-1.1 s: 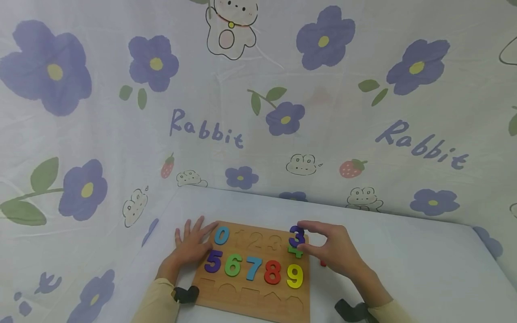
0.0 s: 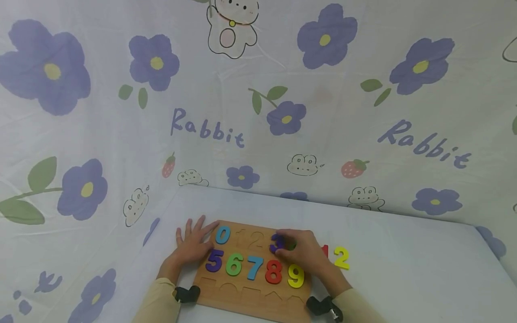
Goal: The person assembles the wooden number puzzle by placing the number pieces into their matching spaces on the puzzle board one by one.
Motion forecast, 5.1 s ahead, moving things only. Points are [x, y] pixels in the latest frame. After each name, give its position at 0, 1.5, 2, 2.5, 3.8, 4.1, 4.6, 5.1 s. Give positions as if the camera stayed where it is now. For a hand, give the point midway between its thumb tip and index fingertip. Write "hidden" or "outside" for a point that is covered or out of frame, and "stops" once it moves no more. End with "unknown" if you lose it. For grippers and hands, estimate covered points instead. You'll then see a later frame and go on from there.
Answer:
yellow number 2 piece: [342, 258] [342, 258] [342, 258] [342, 258] [342, 255] [346, 255] [337, 245] [315, 236]
right hand: [278, 234] [302, 229] [332, 235] [343, 241] [339, 245] [342, 244] [334, 235] [315, 227]

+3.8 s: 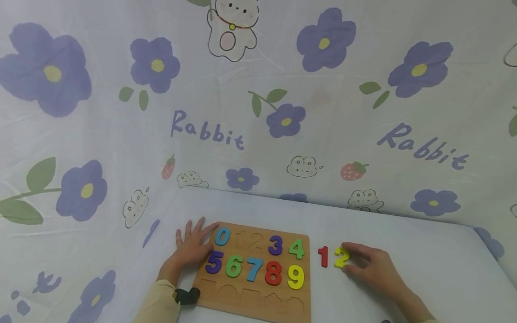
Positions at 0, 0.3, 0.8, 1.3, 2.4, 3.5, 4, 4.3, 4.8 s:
yellow number 2 piece: [342, 257] [346, 257] [336, 247] [314, 238] [265, 233] [255, 241] stops
right hand: [338, 247] [341, 246] [333, 238] [314, 229] [270, 224] [259, 232] [260, 233] [264, 231] [279, 233]

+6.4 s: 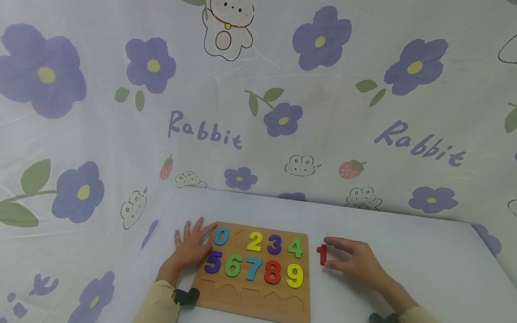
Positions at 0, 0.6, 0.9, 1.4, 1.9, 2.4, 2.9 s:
red number 1 piece: [322, 255] [322, 255] [322, 251] [303, 239] [272, 232] [249, 232] [240, 236]
right hand: [322, 243] [321, 245] [321, 241] [303, 230] [275, 225] [254, 224] [246, 227]

